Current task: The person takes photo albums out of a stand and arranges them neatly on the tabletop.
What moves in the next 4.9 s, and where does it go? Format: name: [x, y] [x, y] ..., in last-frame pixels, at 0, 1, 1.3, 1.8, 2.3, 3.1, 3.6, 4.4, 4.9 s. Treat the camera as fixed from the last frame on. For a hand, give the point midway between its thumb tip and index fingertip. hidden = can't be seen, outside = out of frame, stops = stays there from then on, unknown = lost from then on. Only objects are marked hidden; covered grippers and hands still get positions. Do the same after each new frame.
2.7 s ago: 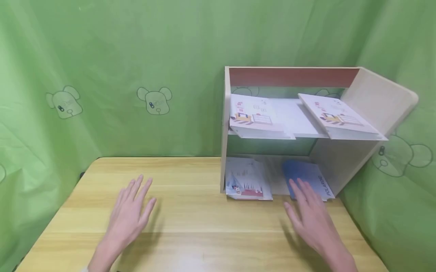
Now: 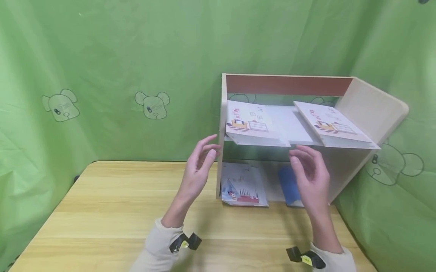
stack of white illustrated photo albums: [251, 123] [251, 123] [252, 123] [252, 123] [254, 126] [254, 128] [255, 130] [255, 136] [255, 140]
left hand: [226, 143] [236, 132] [240, 129] [242, 130] [243, 134] [241, 147] [241, 154] [240, 162] [239, 167]
right hand: [305, 153] [299, 142] [295, 138] [290, 137] [291, 142] [291, 153] [290, 157] [288, 162] [288, 166]

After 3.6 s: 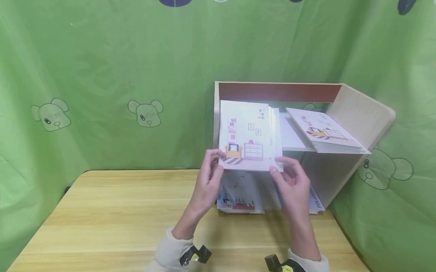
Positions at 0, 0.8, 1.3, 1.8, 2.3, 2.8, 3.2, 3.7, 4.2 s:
stack of white illustrated photo albums: [248, 136] [249, 142] [248, 146] [249, 147] [242, 147] [233, 148] [226, 148] [215, 150] [204, 152]
left hand: [234, 161] [234, 169] [233, 174] [232, 175] [223, 175] [214, 175] [207, 176] [198, 178] [188, 179]
right hand: [283, 162] [282, 168] [281, 172] [282, 174] [277, 176] [268, 177] [260, 177] [251, 176] [241, 176]

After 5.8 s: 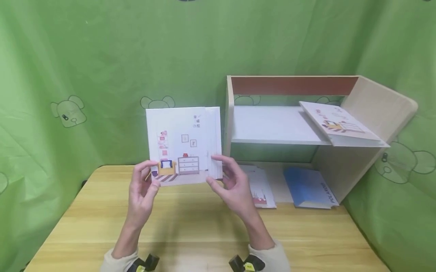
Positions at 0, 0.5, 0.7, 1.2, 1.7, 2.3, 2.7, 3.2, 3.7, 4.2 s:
stack of white illustrated photo albums: [185, 146] [175, 147] [172, 146] [161, 145] [150, 145] [142, 143] [135, 143] [133, 144] [135, 146] [136, 149]
left hand: [168, 171] [159, 171] [156, 171] [145, 170] [134, 169] [126, 166] [120, 165] [117, 164] [121, 165] [123, 166]
right hand: [220, 168] [211, 168] [208, 168] [198, 167] [186, 166] [177, 164] [170, 162] [166, 163] stops

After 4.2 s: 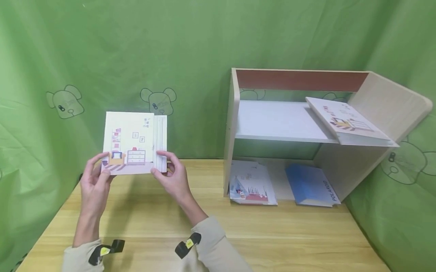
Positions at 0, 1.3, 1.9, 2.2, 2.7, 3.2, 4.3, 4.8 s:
stack of white illustrated photo albums: [135, 144] [141, 153] [143, 157] [144, 159] [145, 164] [145, 167] [146, 172] [148, 174]
left hand: [121, 161] [129, 167] [131, 170] [132, 171] [134, 175] [134, 177] [135, 180] [137, 181]
right hand: [167, 161] [169, 168] [170, 171] [170, 173] [170, 176] [169, 178] [170, 182] [170, 183]

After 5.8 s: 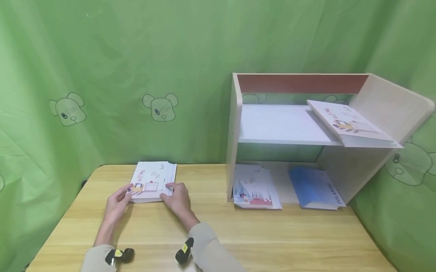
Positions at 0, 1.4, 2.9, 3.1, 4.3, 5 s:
left hand: [143, 188] [144, 187] [152, 170] [155, 170] [181, 170] [202, 168]
right hand: [175, 190] [178, 188] [198, 175] [202, 173] [229, 168] [250, 165]

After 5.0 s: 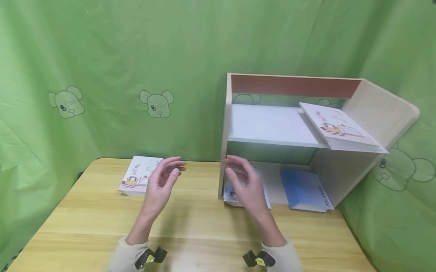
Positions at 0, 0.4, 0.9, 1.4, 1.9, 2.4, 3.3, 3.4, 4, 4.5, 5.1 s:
left hand: [191, 164] [203, 162] [220, 163] [232, 164] [246, 161] [261, 155] [288, 151] [290, 151] [310, 147] [320, 143] [331, 137]
right hand: [238, 163] [249, 163] [262, 162] [277, 162] [295, 160] [310, 160] [336, 162] [338, 162] [358, 162] [372, 160] [383, 151]

